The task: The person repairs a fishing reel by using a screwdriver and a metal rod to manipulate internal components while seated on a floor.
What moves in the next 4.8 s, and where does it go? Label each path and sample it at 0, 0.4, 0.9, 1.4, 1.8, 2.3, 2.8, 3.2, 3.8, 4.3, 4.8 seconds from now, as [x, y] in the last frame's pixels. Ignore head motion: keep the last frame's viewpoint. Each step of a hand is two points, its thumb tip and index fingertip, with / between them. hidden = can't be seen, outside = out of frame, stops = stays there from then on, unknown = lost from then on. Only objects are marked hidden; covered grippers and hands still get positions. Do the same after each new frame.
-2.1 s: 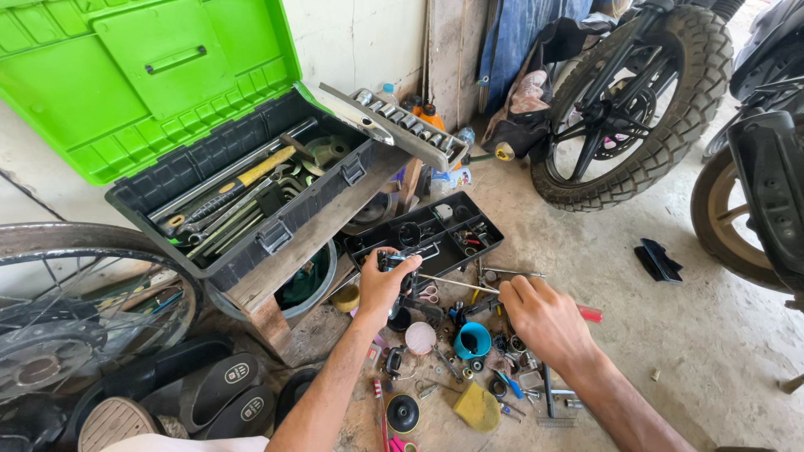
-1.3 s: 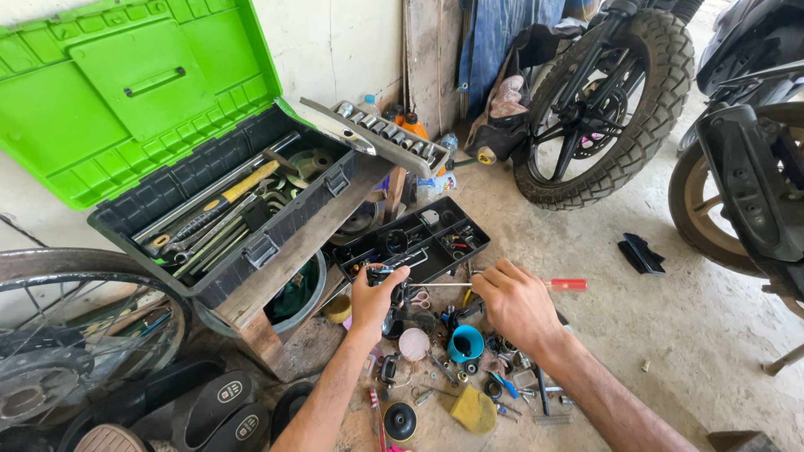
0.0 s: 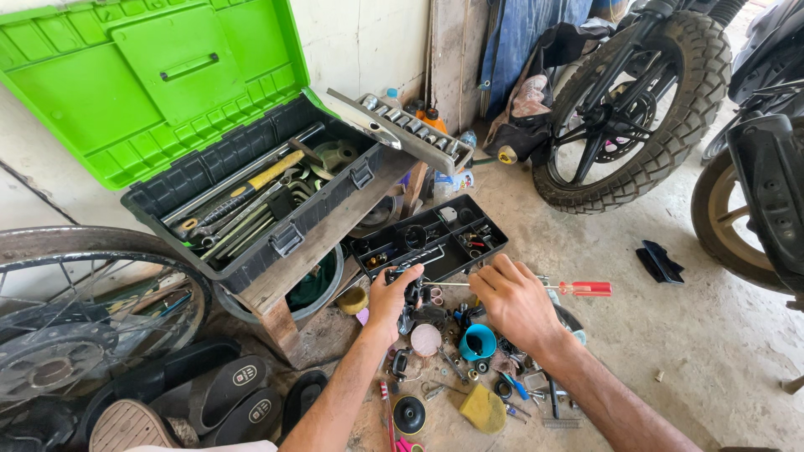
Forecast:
black and blue fishing reel: [404, 282] [409, 286] [402, 277] [413, 284] [425, 306] [445, 317] [464, 296] [477, 299] [481, 295] [470, 294] [456, 290]
long red-handled screwdriver: [518, 286] [512, 291] [467, 306] [476, 306] [504, 323] [511, 324] [516, 318] [513, 328] [519, 319] [508, 320] [502, 323]
left hand: [419, 267]/[409, 270] [418, 263]/[413, 269] [424, 266]/[405, 263] [435, 275]/[413, 273] [445, 296]/[429, 296] [435, 308]/[442, 298] [468, 305]/[459, 276] [490, 312]/[472, 270] [464, 282]/[437, 257] [469, 291]/[472, 279] [464, 292]/[462, 268]
right hand: [479, 294]/[474, 281] [478, 291]/[473, 278] [429, 283]/[431, 282] [445, 297]/[448, 302] [487, 325]/[490, 322] [482, 307]/[483, 312] [482, 300]/[489, 287] [489, 296]/[482, 282] [504, 284]/[492, 276] [495, 283]/[479, 274] [472, 281]/[469, 271]

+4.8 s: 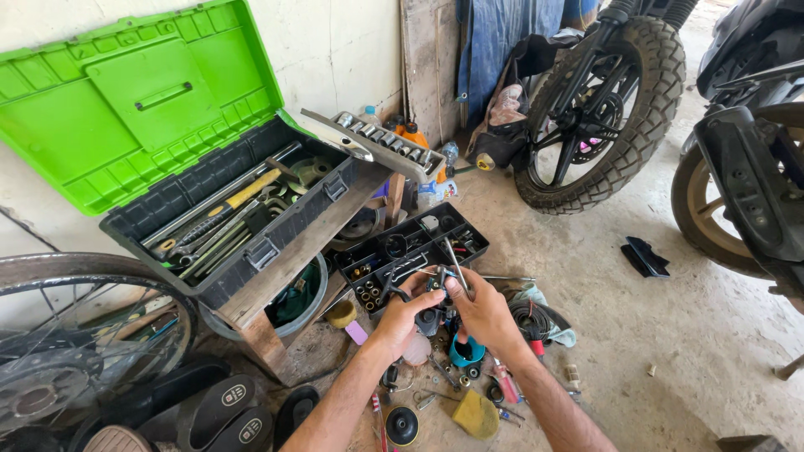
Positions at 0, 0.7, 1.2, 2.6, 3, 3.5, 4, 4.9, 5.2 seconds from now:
black and blue fishing reel: [433, 291] [401, 265] [382, 258] [415, 277] [416, 277] [418, 279] [421, 291] [420, 289] [395, 271]
long red-handled screwdriver: [479, 320] [478, 283] [468, 301] [454, 262] [454, 259] [457, 258] [474, 260] [457, 254] [469, 270]
left hand: [440, 292]/[440, 270] [420, 279]/[397, 245] [405, 274]/[374, 236] [436, 308]/[407, 248] [429, 301]/[400, 276] [438, 305]/[404, 284] [437, 318]/[410, 294] [435, 311]/[408, 292] [405, 288]/[383, 261]
right hand: [446, 280]/[446, 272] [467, 285]/[456, 256] [466, 309]/[445, 281] [440, 269]/[455, 259] [448, 261]/[455, 255] [446, 262]/[448, 255] [450, 257]/[458, 251] [447, 256]/[446, 267] [471, 273]/[460, 260]

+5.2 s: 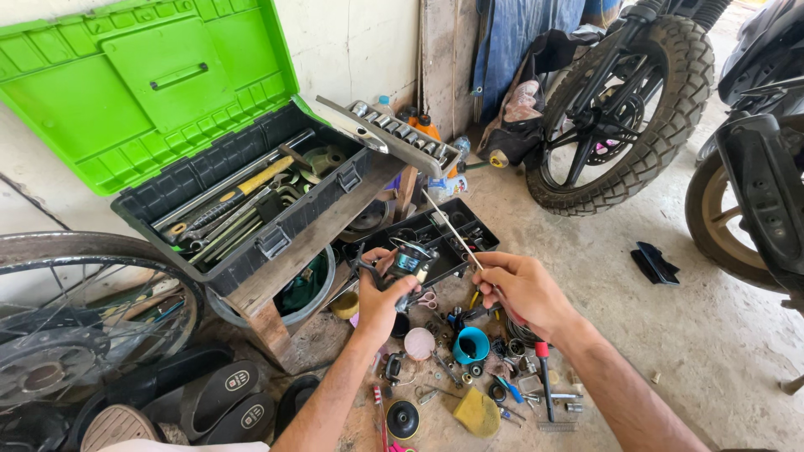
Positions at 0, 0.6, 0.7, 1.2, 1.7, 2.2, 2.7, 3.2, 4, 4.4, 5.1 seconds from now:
black and blue fishing reel: [404, 264] [381, 259] [381, 259] [379, 259] [380, 256] [433, 287] [432, 285] [366, 255] [361, 252] [359, 255] [351, 249]
long red-handled screwdriver: [480, 266] [488, 296] [488, 296] [486, 300] [492, 285] [483, 279] [476, 277] [472, 299] [466, 296] stops
left hand: [414, 282]/[392, 254] [393, 269]/[369, 258] [394, 270]/[369, 259] [392, 270]/[367, 260] [397, 271]/[366, 253] [455, 317]/[423, 269] [450, 309]/[432, 267] [385, 265]/[363, 243] [378, 265]/[356, 244] [377, 267]/[354, 245] [370, 260]/[343, 240]
right hand: [483, 270]/[471, 256] [509, 307]/[491, 292] [505, 308]/[490, 295] [505, 312]/[487, 294] [506, 295]/[498, 292] [460, 306]/[468, 290] [470, 288]/[468, 281] [487, 310]/[473, 292] [479, 306]/[465, 289] [477, 307]/[460, 291] [475, 300]/[459, 291]

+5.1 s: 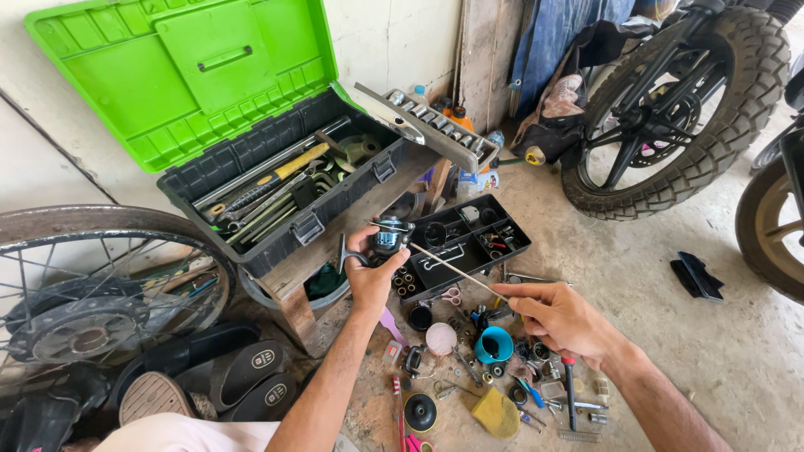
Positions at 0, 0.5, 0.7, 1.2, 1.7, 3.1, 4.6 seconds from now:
black and blue fishing reel: [387, 240] [384, 240] [384, 240] [383, 240] [383, 240] [385, 241] [435, 263]
long red-handled screwdriver: [499, 295] [496, 294] [496, 293] [494, 295] [494, 296] [498, 299] [546, 318]
left hand: [406, 253]/[380, 231] [401, 253]/[374, 232] [402, 254]/[376, 232] [402, 253]/[375, 231] [402, 253]/[375, 231] [404, 256]/[378, 232] [448, 278]/[432, 253]
right hand: [513, 302]/[495, 291] [505, 300]/[488, 287] [504, 300]/[488, 286] [503, 300]/[488, 288] [504, 301]/[488, 290] [508, 302]/[490, 289] [562, 339]/[560, 325]

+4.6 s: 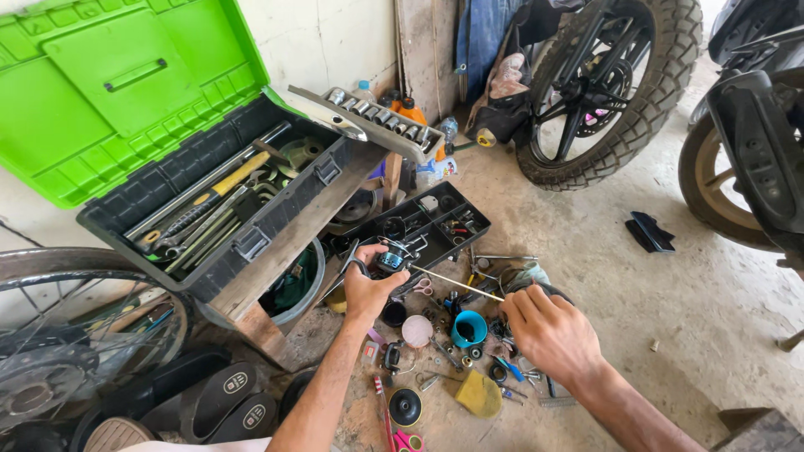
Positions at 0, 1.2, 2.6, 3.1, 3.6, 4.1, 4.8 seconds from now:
black and blue fishing reel: [391, 260] [446, 276] [474, 285] [481, 293] [495, 297] [485, 292] [458, 287]
long red-handled screwdriver: [500, 299] [554, 307] [586, 306] [585, 317] [606, 327] [593, 337] [512, 328]
left hand: [406, 273]/[386, 250] [461, 289]/[444, 266] [489, 297]/[472, 276] [495, 306]/[478, 285] [510, 312]/[493, 290] [496, 302]/[479, 285] [475, 300]/[457, 279]
right hand: [517, 318]/[514, 304] [542, 315]/[537, 308] [548, 314]/[550, 303] [548, 324]/[544, 310] [549, 325]/[548, 313] [535, 306]/[540, 302] [484, 297]/[482, 303]

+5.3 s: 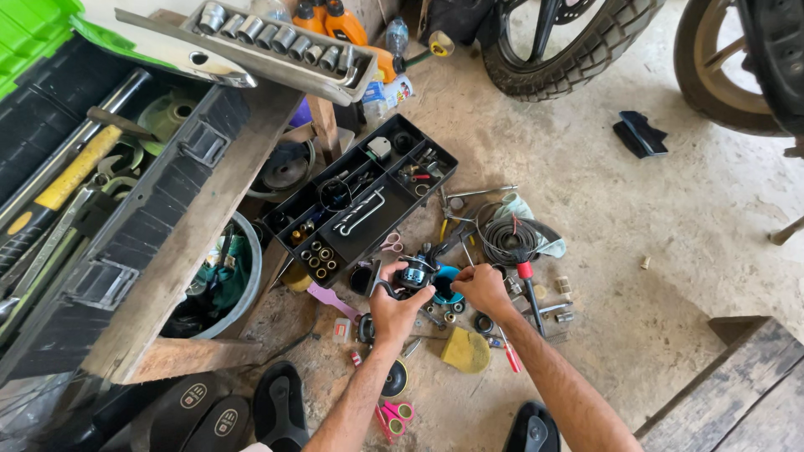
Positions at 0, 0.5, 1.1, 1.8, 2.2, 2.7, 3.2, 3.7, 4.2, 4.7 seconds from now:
long red-handled screwdriver: [490, 305] [479, 297] [490, 283] [485, 286] [479, 286] [474, 288] [470, 283] [479, 302] [480, 308] [478, 312]
left hand: [432, 289]/[408, 266] [438, 279]/[415, 258] [445, 286]/[427, 257] [411, 279]/[418, 260] [413, 280]/[419, 261] [409, 279]/[417, 259] [409, 275]/[420, 255] [407, 278]/[408, 266] [408, 284]/[409, 276] [408, 280]/[412, 282]
right hand: [455, 286]/[460, 282] [441, 266]/[438, 258] [459, 252]/[455, 249] [451, 256]/[449, 247] [442, 268]/[443, 258] [440, 267]/[439, 258] [441, 264]/[446, 259] [447, 280]/[454, 277] [449, 275]/[452, 278] [448, 285]/[451, 274]

